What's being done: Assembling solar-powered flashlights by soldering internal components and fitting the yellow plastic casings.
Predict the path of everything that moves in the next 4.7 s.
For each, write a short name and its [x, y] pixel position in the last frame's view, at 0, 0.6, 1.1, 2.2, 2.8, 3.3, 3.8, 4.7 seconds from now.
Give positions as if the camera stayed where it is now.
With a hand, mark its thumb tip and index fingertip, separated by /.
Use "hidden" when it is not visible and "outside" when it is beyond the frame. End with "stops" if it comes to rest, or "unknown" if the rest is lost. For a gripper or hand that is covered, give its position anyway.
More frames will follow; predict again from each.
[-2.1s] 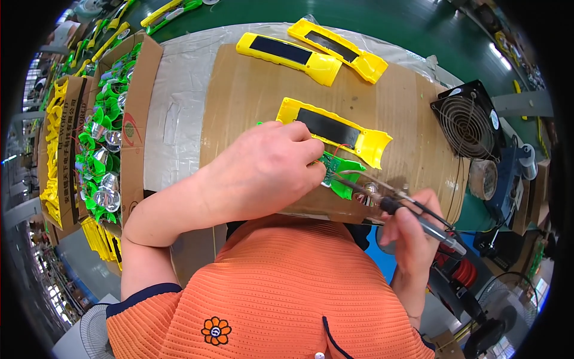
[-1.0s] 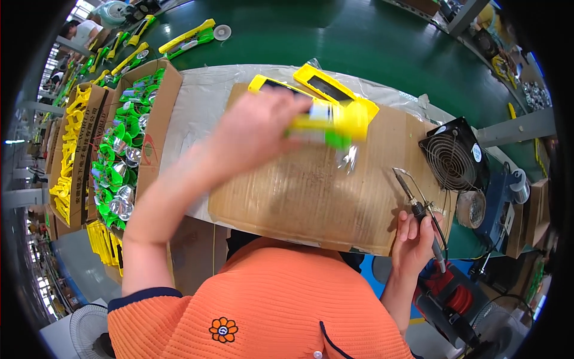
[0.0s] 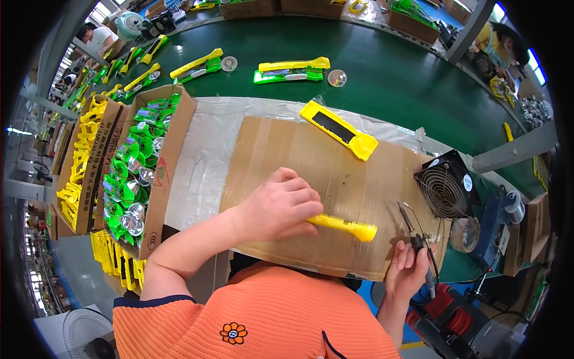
soldering iron with solder feed tube: [418, 244] [419, 244] [426, 238] [422, 237] [408, 263] [364, 246] [356, 243] [366, 243]
yellow casing with solar panel: [327, 222] [307, 187] stops
yellow casing with solar panel: [338, 129] [346, 134] [317, 151] [311, 153] stops
green flashlight body with circuit and reflector: hidden hidden hidden [89, 173] [294, 218] stops
left hand: [311, 224]/[316, 206] [348, 139]/[350, 114] [335, 180]/[329, 138] [79, 189]/[76, 170] [275, 220]/[288, 206] [292, 224]/[296, 219] [291, 220]/[289, 217] [291, 220]/[289, 218]
right hand: [426, 248]/[424, 253] [426, 248]/[425, 248] [434, 241]/[426, 252] [430, 240]/[425, 249] [415, 267]/[416, 261] [370, 246]/[376, 242] [357, 243]/[366, 240] [372, 242]/[378, 239]

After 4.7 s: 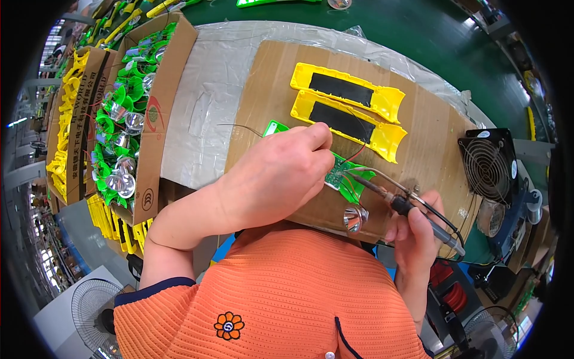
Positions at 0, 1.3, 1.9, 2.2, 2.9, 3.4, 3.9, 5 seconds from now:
soldering iron with solder feed tube: [405, 209] [424, 177] [428, 212] [428, 207] [426, 207] [420, 206] [417, 204] [428, 211]
yellow casing with solar panel: [348, 125] [368, 127] [401, 177] stops
green flashlight body with circuit and reflector: [328, 169] [339, 175] stops
left hand: [322, 173]/[319, 169] [321, 124]/[322, 118] [362, 155]/[365, 154] [361, 157]/[359, 154] [362, 154]/[360, 153] [360, 154]/[356, 153] [359, 154]/[357, 150] [362, 151]/[357, 148]
right hand: [413, 210]/[418, 206] [431, 183]/[434, 179] [434, 212]/[439, 209] [434, 208]/[437, 205] [428, 207]/[434, 204] [420, 207]/[426, 204] [417, 204]/[424, 203] [433, 214]/[438, 212]

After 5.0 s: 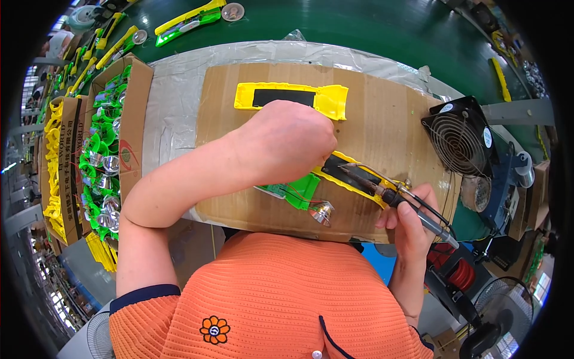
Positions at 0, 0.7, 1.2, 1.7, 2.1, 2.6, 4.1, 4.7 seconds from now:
soldering iron with solder feed tube: [396, 201] [408, 206] [396, 201] [416, 214] [410, 210] [403, 213] [413, 196] [412, 211]
yellow casing with solar panel: [352, 177] [352, 177] [339, 172] [345, 171] [345, 171] [345, 171] [331, 159] [320, 155]
green flashlight body with circuit and reflector: [280, 188] [280, 188] [303, 200] [323, 199] stops
left hand: [315, 155]/[310, 153] [291, 180]/[286, 168] [317, 197]/[321, 192] [339, 183]/[343, 177] [335, 180]/[334, 177] [336, 180]/[328, 178] [321, 169]/[314, 169] [232, 150]/[218, 148]
right hand: [402, 203]/[409, 200] [413, 210]/[419, 205] [406, 205]/[405, 201] [425, 216]/[427, 211] [411, 208]/[418, 205] [402, 214]/[411, 211] [423, 198]/[421, 200] [426, 213]/[423, 218]

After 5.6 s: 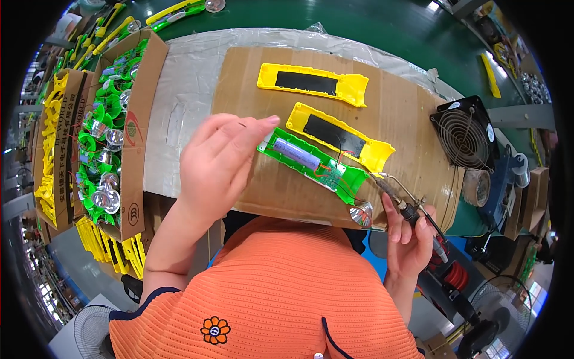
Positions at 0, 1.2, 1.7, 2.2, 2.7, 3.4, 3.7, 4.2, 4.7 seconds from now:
soldering iron with solder feed tube: [411, 215] [391, 221] [384, 221] [413, 213] [430, 198] [434, 188] [433, 181] [439, 171] [433, 179]
yellow casing with solar panel: [340, 138] [340, 138] [340, 138] [340, 138] [345, 151] [286, 3] [262, 0] stops
green flashlight body with circuit and reflector: [312, 165] [332, 174] [334, 175] [333, 178] [323, 177] [285, 14] [261, 13] stops
left hand: [260, 139]/[273, 123] [314, 179]/[318, 175] [314, 178]/[318, 174] [315, 180]/[317, 174] [313, 140]/[334, 123] [274, 24]/outside [309, 130]/[325, 80] [72, 170]/[76, 162] [67, 191]/[59, 173]
right hand: [422, 218]/[421, 210] [395, 222]/[403, 216] [385, 221]/[394, 219] [420, 215]/[422, 212] [438, 203]/[435, 207] [441, 190]/[438, 196] [437, 182]/[435, 190] [449, 175]/[432, 173] [432, 176]/[433, 181]

